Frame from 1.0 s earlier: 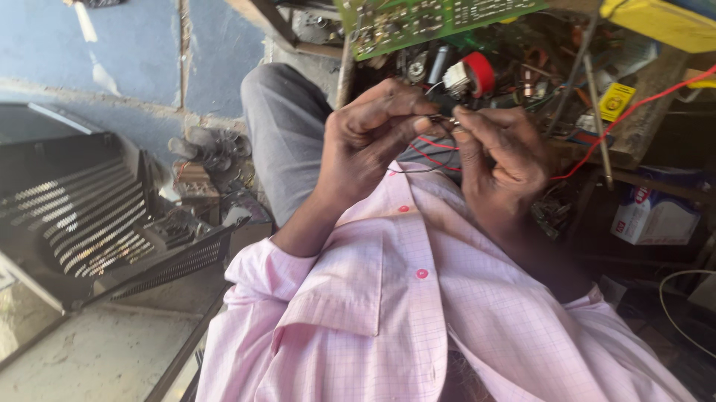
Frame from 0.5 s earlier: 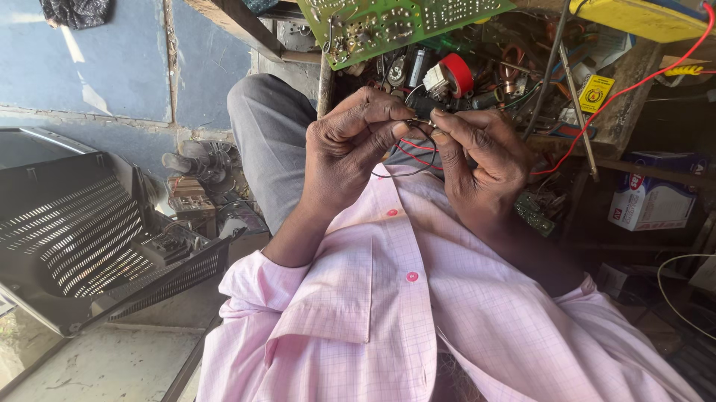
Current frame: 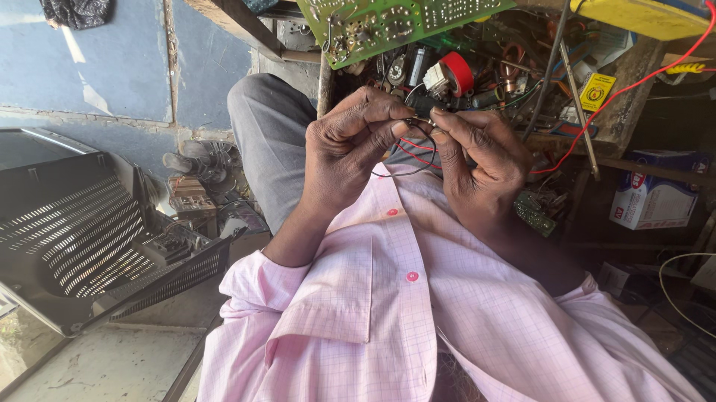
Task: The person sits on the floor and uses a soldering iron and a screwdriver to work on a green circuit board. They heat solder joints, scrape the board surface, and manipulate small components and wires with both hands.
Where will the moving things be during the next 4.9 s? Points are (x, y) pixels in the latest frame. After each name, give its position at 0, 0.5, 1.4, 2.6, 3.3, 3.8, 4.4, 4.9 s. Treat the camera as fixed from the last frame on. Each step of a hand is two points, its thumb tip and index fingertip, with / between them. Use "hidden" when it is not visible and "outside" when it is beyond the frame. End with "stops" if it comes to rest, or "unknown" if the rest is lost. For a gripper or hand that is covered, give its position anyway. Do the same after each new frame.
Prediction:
small dark component with red and black wires: (421, 122) (422, 121) (420, 129) (419, 124) (409, 145) (423, 123) (424, 136) (426, 137)
right hand: (436, 130)/(439, 111) (437, 131)/(437, 114) (435, 139)/(436, 121) (437, 133)/(438, 113) (414, 160)/(418, 139) (428, 140)/(436, 120) (458, 121)/(474, 88) (444, 129)/(447, 120)

